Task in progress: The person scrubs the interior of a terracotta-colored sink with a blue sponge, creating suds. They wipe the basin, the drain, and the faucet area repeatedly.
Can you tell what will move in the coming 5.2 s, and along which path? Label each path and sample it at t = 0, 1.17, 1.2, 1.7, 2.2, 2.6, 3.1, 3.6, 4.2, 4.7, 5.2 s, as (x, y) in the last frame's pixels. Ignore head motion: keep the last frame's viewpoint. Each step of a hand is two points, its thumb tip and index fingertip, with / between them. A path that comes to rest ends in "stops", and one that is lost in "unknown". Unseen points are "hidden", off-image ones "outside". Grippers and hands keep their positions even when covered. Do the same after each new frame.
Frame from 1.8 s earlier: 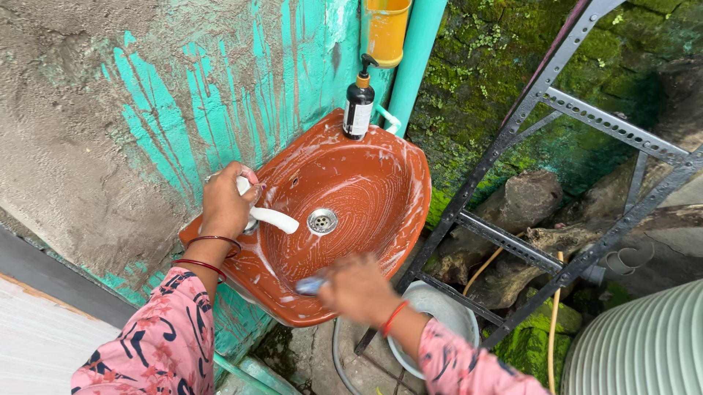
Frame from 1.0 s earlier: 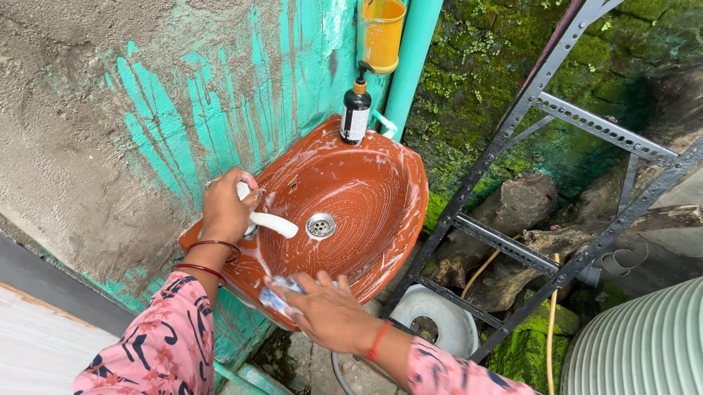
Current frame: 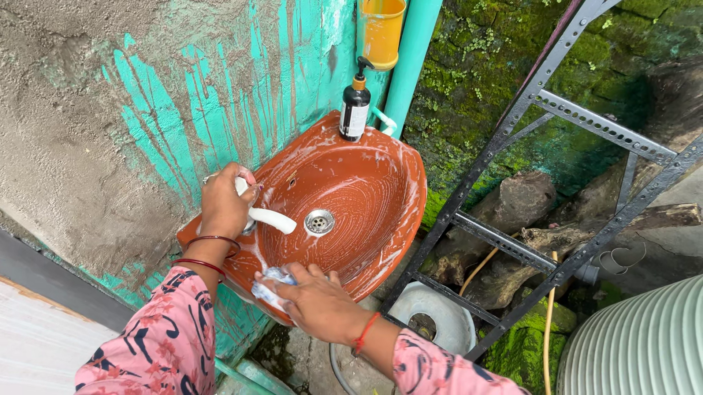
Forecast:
blue sponge: (271, 286) (283, 293) (285, 294) (351, 265) (385, 215) (374, 232) (344, 214) (317, 229) (321, 231) (324, 242) (321, 220)
left hand: (254, 191)/(248, 182) (254, 190)/(247, 181) (255, 190)/(247, 181) (331, 287)/(323, 267) (328, 282)/(309, 262) (328, 277)/(309, 256) (325, 273)/(314, 258) stops
right hand: (288, 307)/(262, 282) (304, 313)/(275, 296) (304, 314)/(273, 295) (365, 266)/(352, 252) (386, 225)/(384, 206) (380, 240)/(380, 234) (355, 220)/(351, 213) (336, 224)/(329, 222) (337, 235)/(334, 226) (340, 238)/(335, 239) (336, 217)/(328, 217)

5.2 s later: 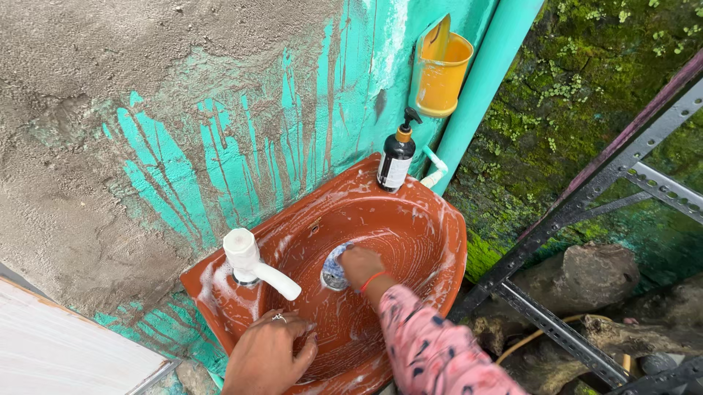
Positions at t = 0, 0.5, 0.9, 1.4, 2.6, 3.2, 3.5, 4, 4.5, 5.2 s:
blue sponge: (335, 264) (337, 271) (338, 274) (380, 251) (339, 342) (317, 359) (317, 348) (340, 324) (320, 329) (336, 317)
left hand: (310, 339)/(307, 323) (311, 340)/(306, 324) (310, 339)/(307, 323) (309, 339)/(308, 325) (302, 338)/(298, 330) (291, 342)/(294, 335) (288, 338)/(286, 341) (288, 338)/(280, 345) (290, 327)/(278, 336) (293, 313)/(285, 320)
right hand: (351, 265)/(343, 262) (352, 284)/(347, 281) (355, 284)/(352, 279) (367, 268)/(372, 263) (344, 349)/(352, 338) (324, 363)/(334, 365) (328, 358)/(331, 359) (343, 336)/(348, 340) (321, 332)/(335, 337) (338, 320)/(351, 323)

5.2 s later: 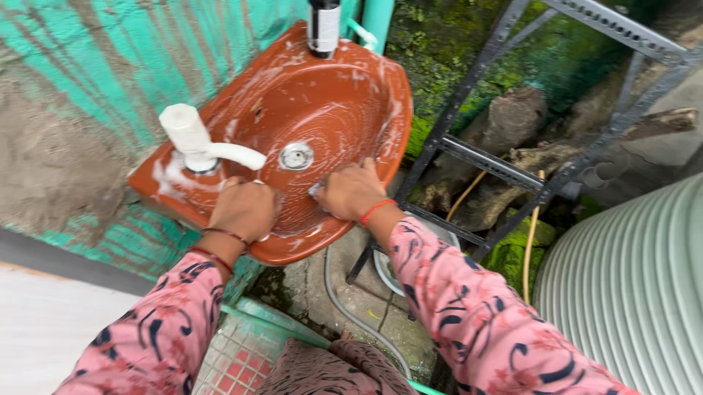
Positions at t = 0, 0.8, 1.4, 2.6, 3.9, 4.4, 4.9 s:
blue sponge: (317, 193) (312, 222) (324, 218) (283, 247) (320, 239) (306, 244) (325, 228)
left hand: (275, 202)/(269, 212) (310, 226)/(294, 177) (318, 237)/(320, 199) (285, 269)/(296, 228) (305, 257)/(332, 215) (313, 275)/(323, 228) (322, 247)/(326, 209)
right hand: (320, 193)/(333, 196) (301, 205)/(298, 189) (356, 161)/(366, 172) (354, 157)/(363, 167) stops

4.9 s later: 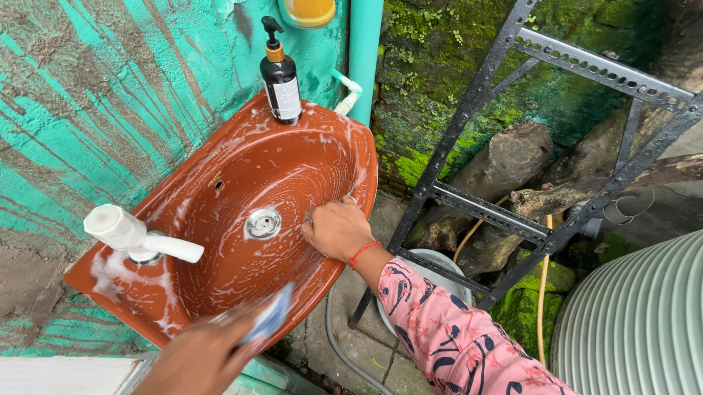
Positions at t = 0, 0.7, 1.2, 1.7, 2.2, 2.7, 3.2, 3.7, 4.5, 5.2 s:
blue sponge: (267, 316) (253, 332) (270, 312) (304, 281) (282, 289) (194, 290) (189, 288) (184, 299) (200, 323) (150, 281)
left hand: (260, 341)/(272, 292) (247, 360)/(266, 312) (258, 331)/(263, 301) (295, 304)/(300, 267) (269, 311)/(265, 290) (207, 320)/(215, 286) (193, 319)/(190, 294) (177, 332)/(168, 299) (195, 348)/(190, 312) (144, 307)/(148, 290)

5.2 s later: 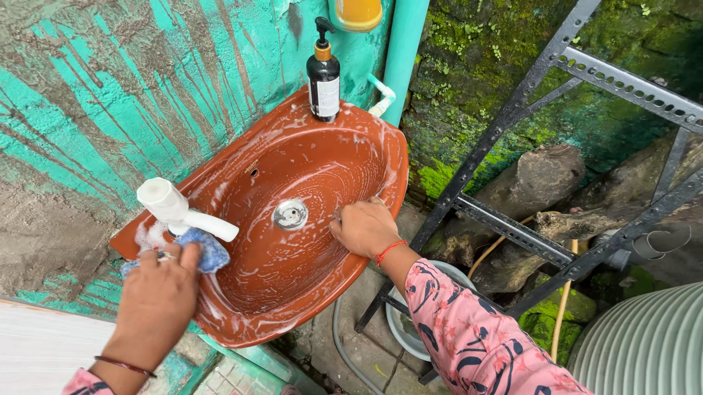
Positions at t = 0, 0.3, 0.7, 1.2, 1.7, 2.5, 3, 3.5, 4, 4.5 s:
blue sponge: (192, 252) (215, 271) (217, 276) (218, 280) (239, 302) (269, 300) (318, 272) (354, 232) (353, 217) (299, 274)
left hand: (185, 275)/(189, 260) (195, 297)/(209, 269) (206, 298)/(212, 273) (213, 304)/(212, 286) (235, 320)/(233, 300) (252, 301)/(253, 297) (261, 296)/(256, 288) (261, 290)/(255, 286) (260, 300)/(253, 289) (259, 299)/(255, 292)
right hand: (336, 224)/(346, 231) (337, 224)/(347, 232) (337, 224)/(349, 233) (335, 225)/(346, 233) (337, 226)/(348, 234) (274, 295)/(287, 289) (326, 264)/(328, 258) (371, 222)/(372, 217) (364, 210)/(363, 200) (306, 275)/(310, 267)

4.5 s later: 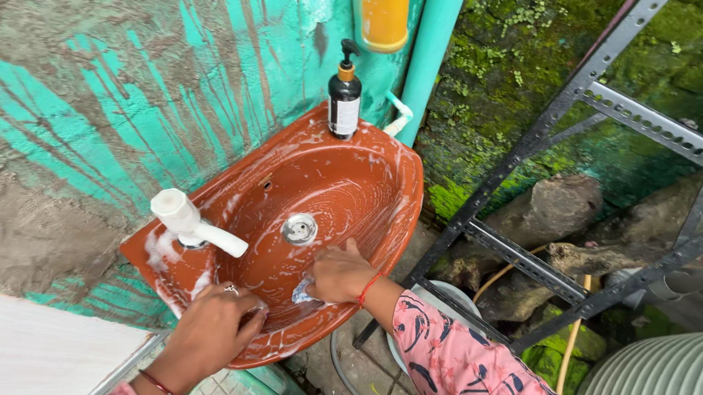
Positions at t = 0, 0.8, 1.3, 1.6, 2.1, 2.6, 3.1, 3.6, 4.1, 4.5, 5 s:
blue sponge: (304, 291) (306, 279) (297, 227) (293, 264) (273, 297) (362, 234) (393, 196) (373, 147) (396, 152) (346, 249) (297, 164)
left hand: (262, 315)/(258, 307) (261, 302)/(254, 299) (256, 306)/(247, 307) (255, 302)/(246, 298) (256, 299)/(244, 301) (256, 304)/(245, 306) (256, 303)/(248, 299) (258, 306)/(250, 305) (261, 306)/(250, 304) (261, 303)/(250, 300) (260, 301)/(246, 307)
right hand: (312, 292)/(316, 284) (302, 266)/(305, 261) (305, 241)/(311, 222) (310, 267)/(305, 263) (271, 324)/(274, 309) (360, 257)/(367, 238) (396, 214)/(397, 195) (381, 159)/(375, 141) (408, 165)/(396, 153) (365, 254)/(363, 242) (305, 164)/(306, 153)

